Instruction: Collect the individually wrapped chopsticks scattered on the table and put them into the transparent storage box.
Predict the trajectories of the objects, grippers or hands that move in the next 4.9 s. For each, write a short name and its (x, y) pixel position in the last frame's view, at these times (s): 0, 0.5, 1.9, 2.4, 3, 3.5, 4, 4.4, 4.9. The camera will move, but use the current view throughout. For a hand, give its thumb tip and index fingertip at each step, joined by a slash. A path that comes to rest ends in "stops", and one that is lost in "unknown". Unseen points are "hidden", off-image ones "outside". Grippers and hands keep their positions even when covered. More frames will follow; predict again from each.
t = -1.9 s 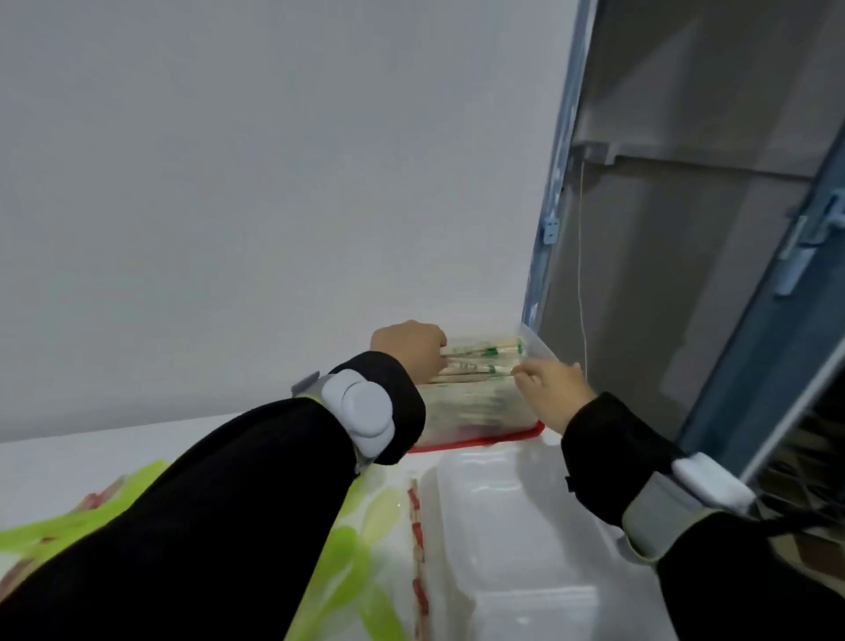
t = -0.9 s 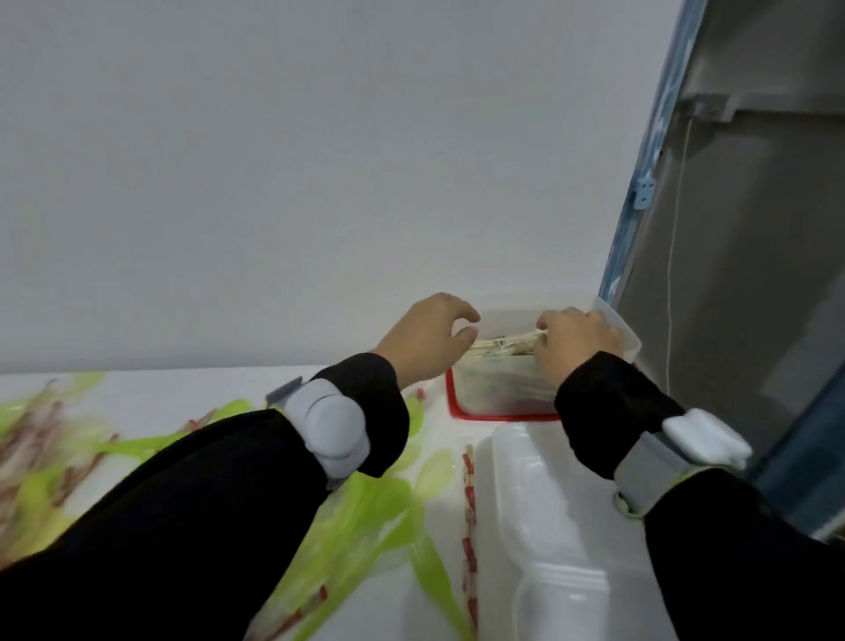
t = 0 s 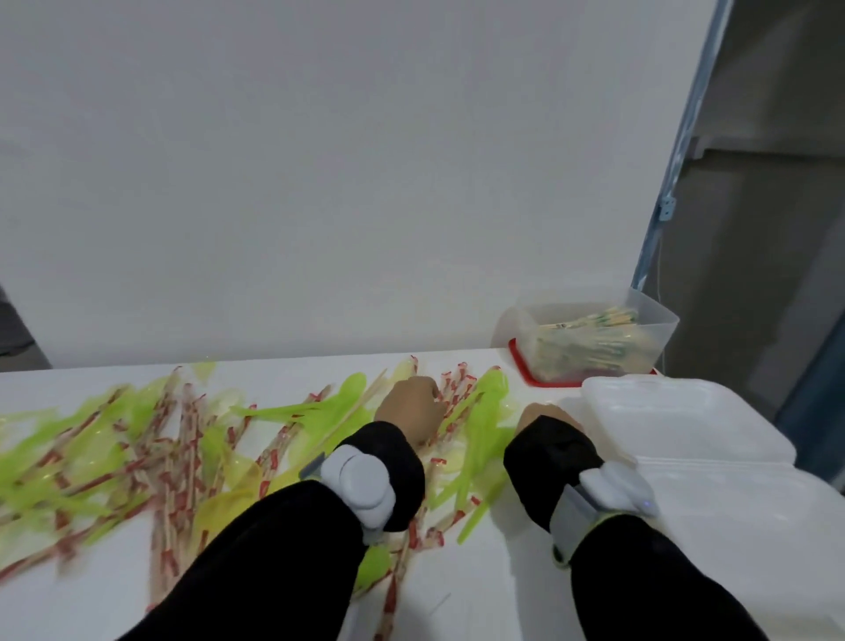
bundle of red-printed wrapped chopsticks: (446, 397) (455, 393) (399, 320) (432, 275) (458, 332) (560, 258) (620, 304) (616, 304) (590, 315)
left hand: (438, 399)/(434, 393) (435, 416)/(436, 417) (396, 345)/(402, 344) (434, 285)/(438, 281) (458, 399)/(444, 347) (509, 321)/(513, 273) (550, 301)/(564, 295) (585, 301)/(563, 294) (571, 322)/(544, 311)

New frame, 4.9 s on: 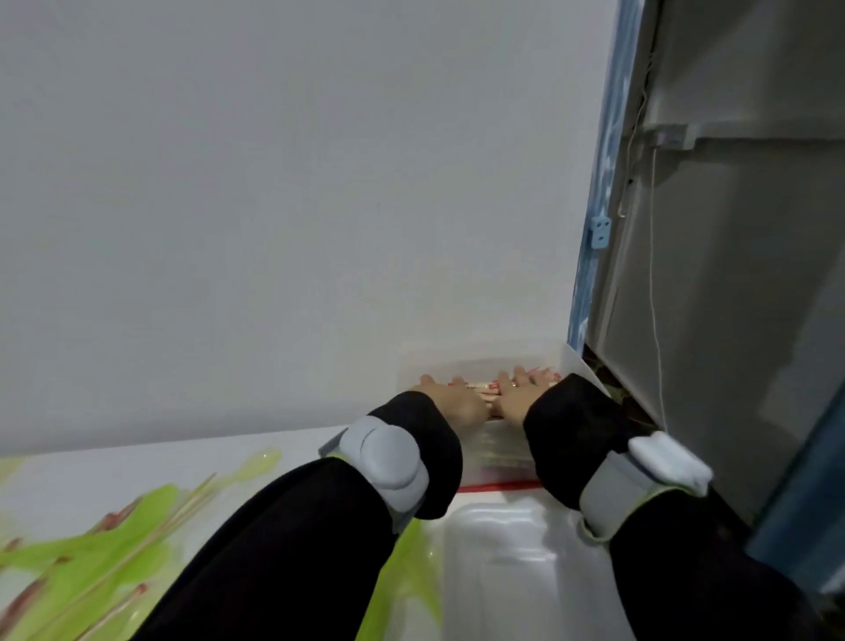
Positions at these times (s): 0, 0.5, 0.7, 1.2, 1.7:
bundle of red-printed wrapped chopsticks: (488, 391) (477, 407) stops
left hand: (472, 396)/(446, 374) (469, 371)/(461, 367) (411, 377)/(414, 358) outside outside
right hand: (490, 396)/(503, 365) (504, 376)/(507, 344) (517, 376)/(516, 359) (160, 634)/(194, 634) outside

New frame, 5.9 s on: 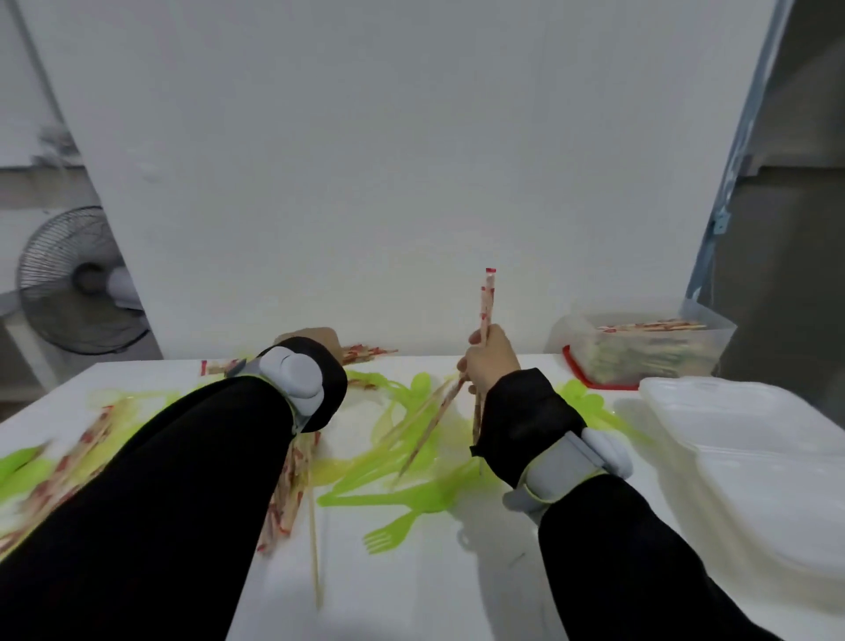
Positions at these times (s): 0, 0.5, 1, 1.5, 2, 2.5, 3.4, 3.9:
bundle of red-printed wrapped chopsticks: (310, 357) (305, 354) (236, 375) (346, 393) (525, 391) (522, 440) (644, 306) (650, 307)
left hand: (325, 355)/(326, 356) (307, 370)/(308, 366) (238, 393)/(240, 400) (367, 392)/(373, 386) (542, 408)/(547, 377) (551, 497)/(525, 490) (625, 339)/(607, 331) (627, 322)/(606, 310)
right hand: (475, 354)/(468, 340) (409, 368)/(410, 369) (334, 477)/(319, 499) (386, 362)/(380, 364) (474, 360)/(516, 363) (496, 369)/(518, 351) (711, 263)/(707, 293) (693, 326)/(683, 340)

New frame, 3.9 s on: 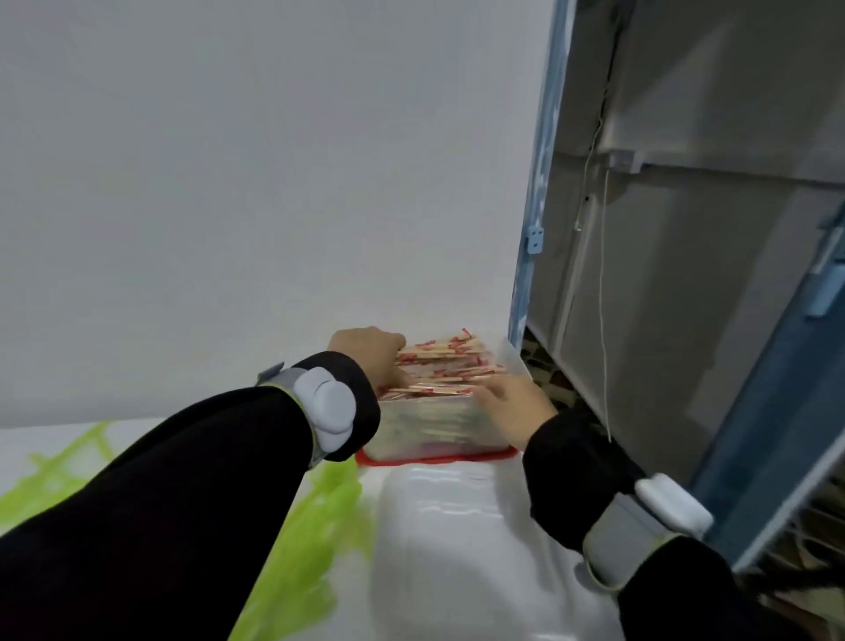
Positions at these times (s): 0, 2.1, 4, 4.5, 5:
bundle of red-printed wrapped chopsticks: (436, 354) (435, 365) (154, 432) stops
left hand: (412, 373)/(390, 356) (434, 370)/(418, 352) outside outside outside
right hand: (476, 384)/(472, 399) (440, 370)/(450, 356) outside outside outside

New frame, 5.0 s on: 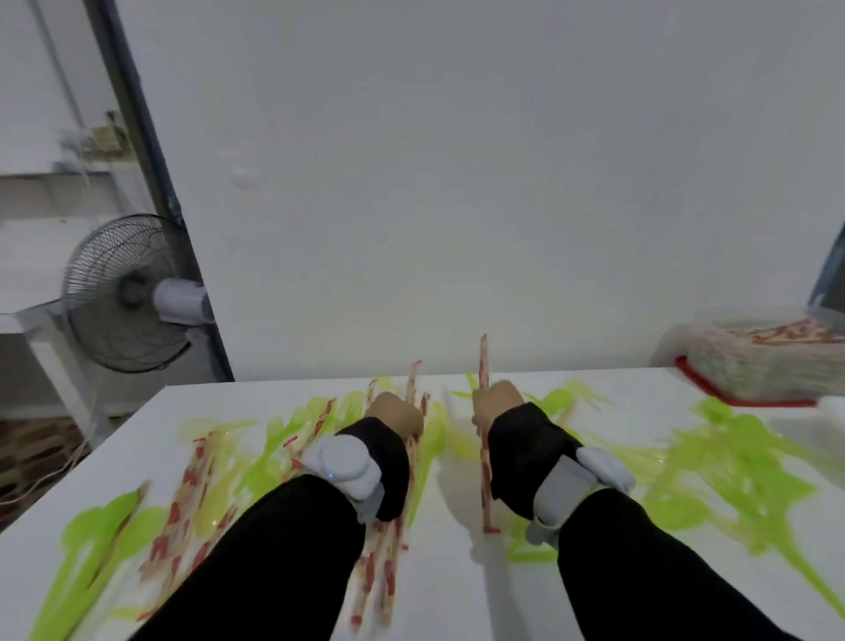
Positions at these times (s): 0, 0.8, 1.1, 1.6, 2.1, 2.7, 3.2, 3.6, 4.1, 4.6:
bundle of red-printed wrapped chopsticks: (400, 476) (436, 368) (449, 365) (455, 396) (450, 449) (368, 454) (386, 467) (433, 428) (474, 462) (479, 478)
red-printed wrapped chopstick pair: hidden hidden hidden hidden hidden (275, 586) (275, 586) (275, 586) (275, 586) (371, 526)
left hand: (413, 428)/(406, 431) (440, 335)/(451, 303) (470, 272)/(445, 238) (448, 336)/(462, 335) (471, 352)/(489, 345) (324, 488)/(337, 482) (338, 445)/(339, 451) (373, 444)/(370, 451) (349, 445)/(354, 443) (406, 481)/(385, 479)
right hand: (477, 393)/(477, 399) (410, 400)/(412, 381) (424, 406)/(431, 399) (420, 421)/(426, 412) (419, 417)/(423, 417) (376, 419)/(379, 443) (388, 453)/(400, 458) (421, 439)/(428, 439) (453, 448)/(448, 456) (445, 451)/(452, 463)

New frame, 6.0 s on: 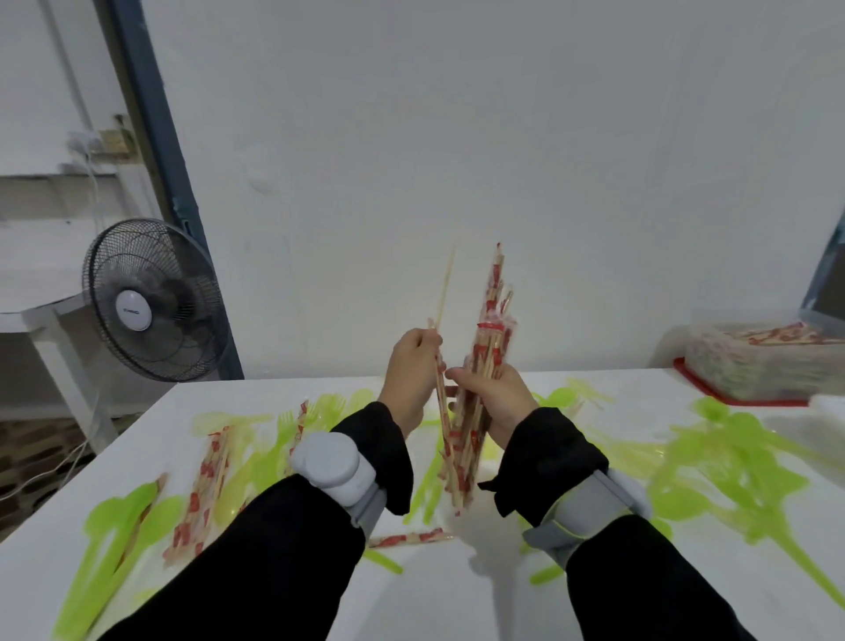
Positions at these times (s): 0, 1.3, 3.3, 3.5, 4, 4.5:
bundle of red-printed wrapped chopsticks: (481, 383) (453, 342) (224, 449) (190, 499) (246, 473) (297, 444)
small bunch of red-printed wrapped chopsticks: (201, 492) (201, 492) (106, 433) (77, 484) (119, 493) (148, 484)
left hand: (432, 334)/(443, 345) (369, 452)/(356, 459) (151, 468)/(142, 469) (98, 498)/(92, 494) (135, 516)/(141, 511) (176, 505)/(163, 501)
right hand: (444, 375)/(454, 373) (421, 328)/(430, 329) (201, 489)/(218, 483) (162, 537)/(204, 507) (240, 494)/(246, 488) (284, 450)/(291, 455)

